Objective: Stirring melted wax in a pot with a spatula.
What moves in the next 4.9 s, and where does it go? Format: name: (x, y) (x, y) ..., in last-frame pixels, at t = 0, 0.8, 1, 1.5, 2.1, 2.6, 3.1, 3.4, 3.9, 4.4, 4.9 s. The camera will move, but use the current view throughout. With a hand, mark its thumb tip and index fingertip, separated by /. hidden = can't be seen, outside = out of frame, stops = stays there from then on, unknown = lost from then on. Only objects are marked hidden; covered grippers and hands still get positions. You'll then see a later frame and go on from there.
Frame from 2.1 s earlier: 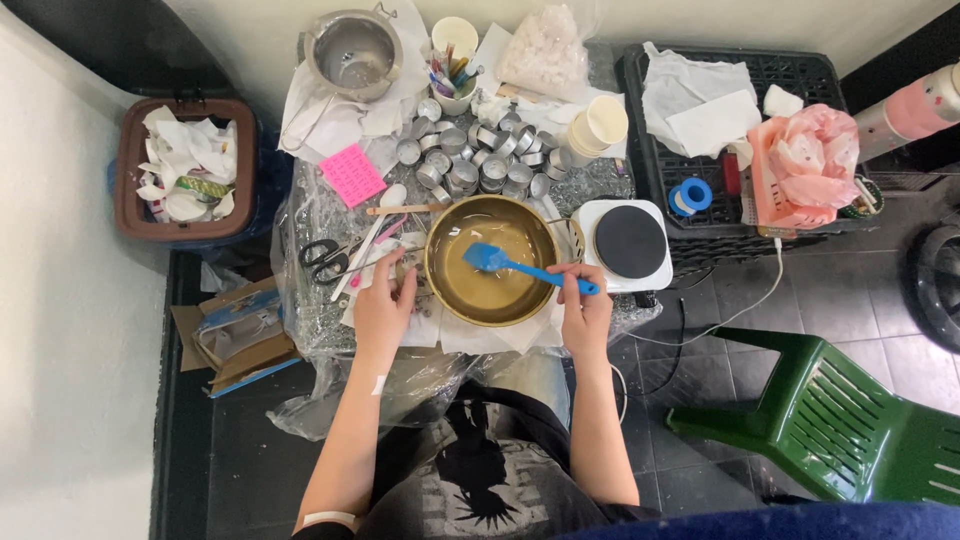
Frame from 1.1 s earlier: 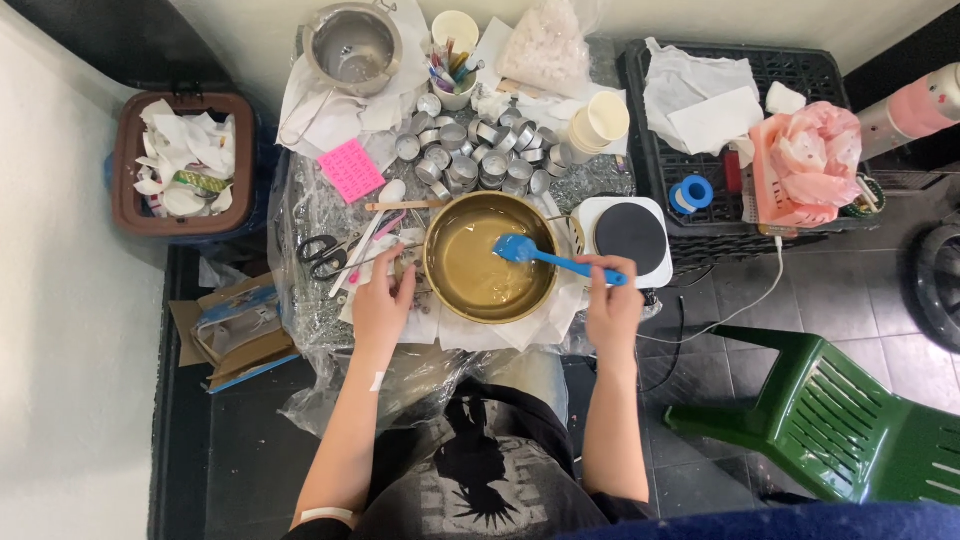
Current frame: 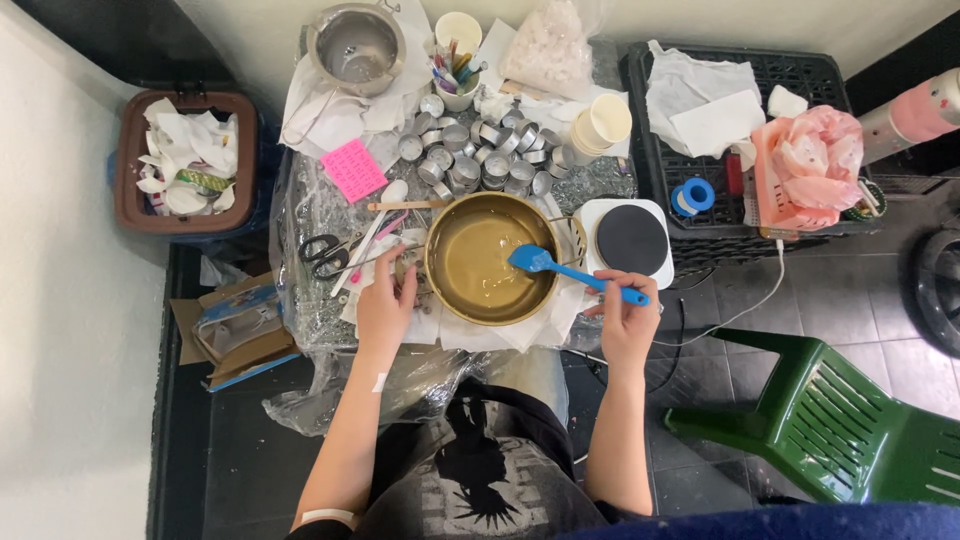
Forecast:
blue silicone spatula: (574, 274) (587, 279) (586, 279) (573, 301) (562, 277) (580, 276) (584, 280) (575, 300) (522, 297) (580, 272) (587, 276)
right hand: (612, 284)/(618, 279) (607, 312)/(621, 312) (605, 313)/(617, 313) (602, 300)/(613, 294) (596, 299)/(612, 293) (608, 310)/(626, 312) (611, 316)/(627, 316) (596, 311)/(607, 306) (556, 310)/(569, 302) (617, 301)/(636, 300) (617, 317)/(639, 317)

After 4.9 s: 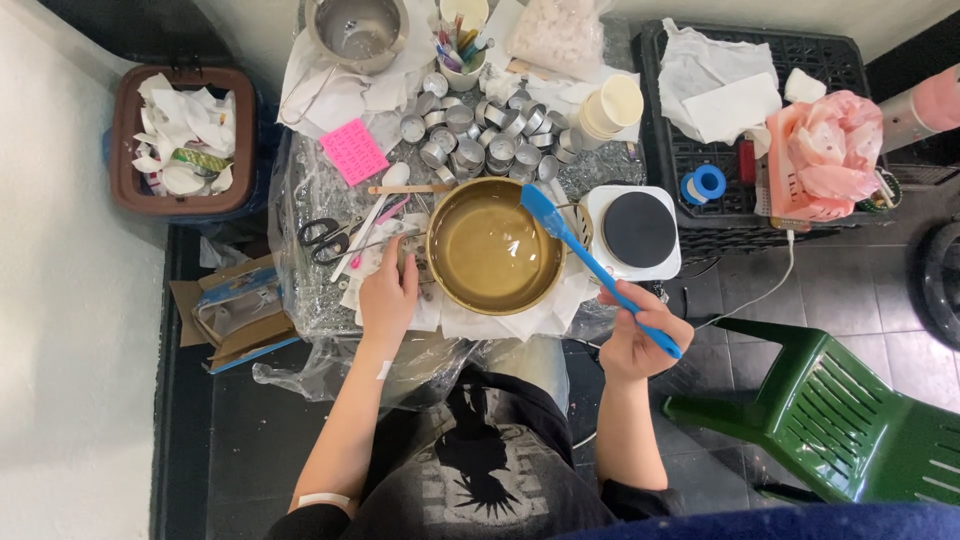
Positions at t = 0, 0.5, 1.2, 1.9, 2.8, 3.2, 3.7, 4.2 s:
blue silicone spatula: (595, 267) (585, 274) (554, 270) (602, 273) (538, 288) (571, 261) (592, 272) (587, 267)
right hand: (625, 310)/(648, 311) (607, 291)/(622, 286) (595, 287)/(607, 280) (632, 316)/(656, 318) (575, 293)/(587, 285) (602, 284)/(618, 281) (619, 316)/(643, 320) (607, 288)/(624, 288)

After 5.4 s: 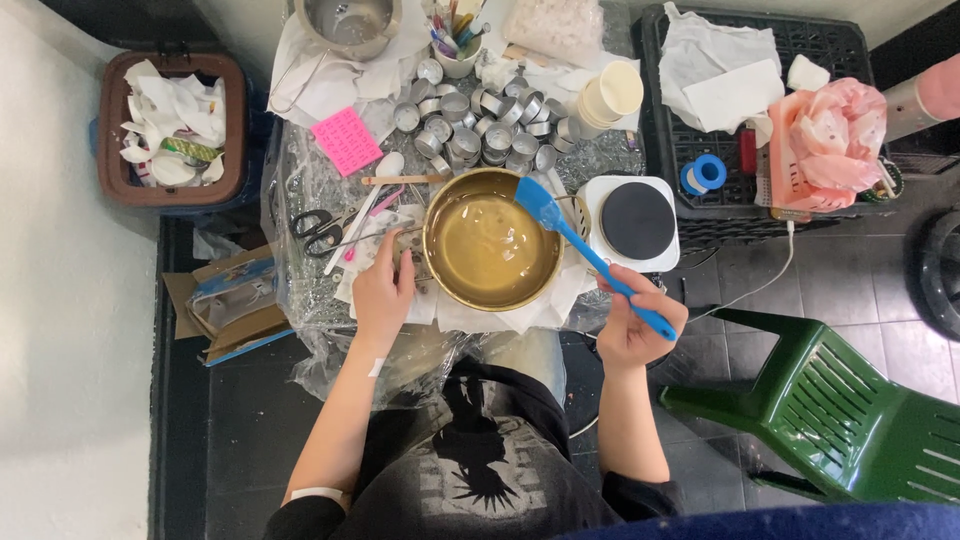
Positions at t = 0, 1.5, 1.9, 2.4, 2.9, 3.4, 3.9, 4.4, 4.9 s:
blue silicone spatula: (591, 256) (553, 262) (593, 252) (601, 266) (583, 261) (533, 267) (608, 239) (613, 248) (591, 275)
right hand: (620, 291)/(643, 294) (601, 274)/(608, 268) (641, 281)/(658, 278) (640, 306)/(663, 308) (603, 272)/(617, 267) (576, 275)/(584, 268) (656, 264)/(675, 258) (652, 283)/(680, 280) (622, 277)/(629, 270)

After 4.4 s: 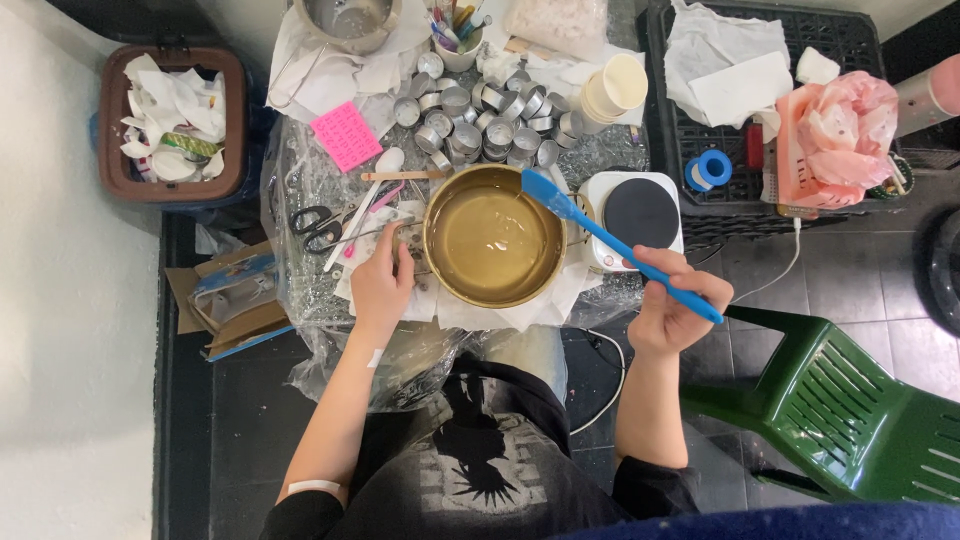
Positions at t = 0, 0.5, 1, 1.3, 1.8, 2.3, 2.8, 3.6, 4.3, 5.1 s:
blue silicone spatula: (614, 243) (591, 270) (551, 261) (595, 250) (612, 260) (581, 262) (539, 279) (594, 261) (588, 244) (557, 257)
left hand: (405, 248)/(398, 221) (406, 248)/(398, 222) (409, 250)/(401, 224) (404, 248)/(395, 224) (404, 248)/(394, 224) (409, 250)/(409, 250) stops
right hand: (652, 279)/(681, 275) (622, 272)/(630, 265) (604, 271)/(606, 263) (644, 276)/(657, 270) (654, 316)/(675, 305) (598, 280)/(606, 274) (583, 285)/(587, 278) (630, 311)/(657, 301) (614, 268)/(629, 262) (603, 266)/(608, 258)

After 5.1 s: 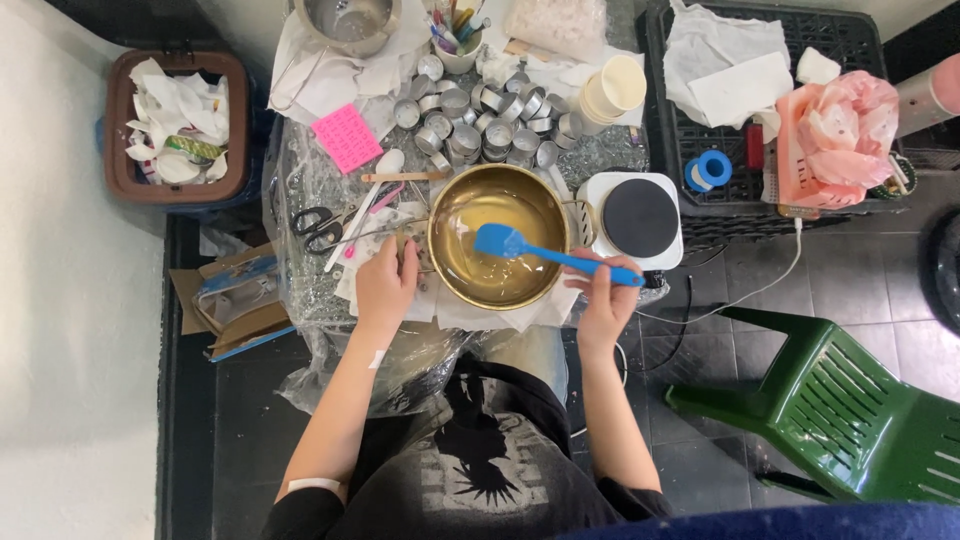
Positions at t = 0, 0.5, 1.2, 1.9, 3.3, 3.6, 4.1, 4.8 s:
blue silicone spatula: (557, 258) (609, 250) (602, 261) (540, 279) (577, 249) (585, 273) (553, 257) (584, 274)
right hand: (603, 267)/(608, 259) (656, 290)/(676, 283) (638, 303)/(661, 293) (588, 281)/(589, 277) (604, 272)/(617, 267) (625, 270)/(630, 265) (605, 268)/(610, 261) (625, 323)/(651, 312)

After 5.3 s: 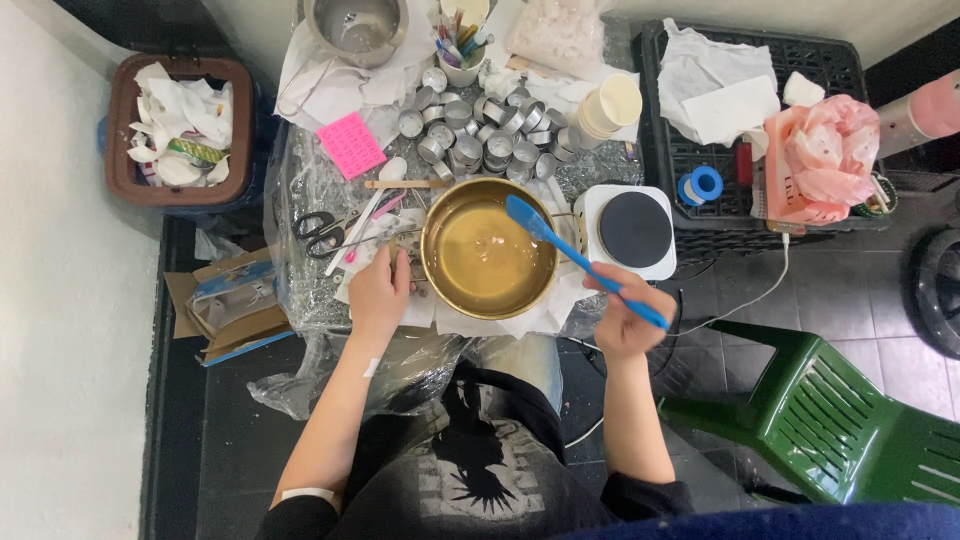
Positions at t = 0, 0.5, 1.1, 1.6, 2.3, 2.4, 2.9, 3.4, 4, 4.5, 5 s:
blue silicone spatula: (581, 261) (581, 277) (549, 249) (586, 270) (587, 266) (578, 261) (549, 279) (571, 246) (602, 279) (553, 299) (553, 284)
right hand: (616, 292)/(629, 282) (620, 272)/(623, 268) (599, 267)/(606, 259) (623, 318)/(650, 310) (616, 299)/(638, 296) (602, 285)/(619, 280) (593, 265)/(594, 261) (615, 267)/(627, 260) (644, 337)/(670, 328) (569, 308)/(585, 308) (571, 290)/(576, 297)

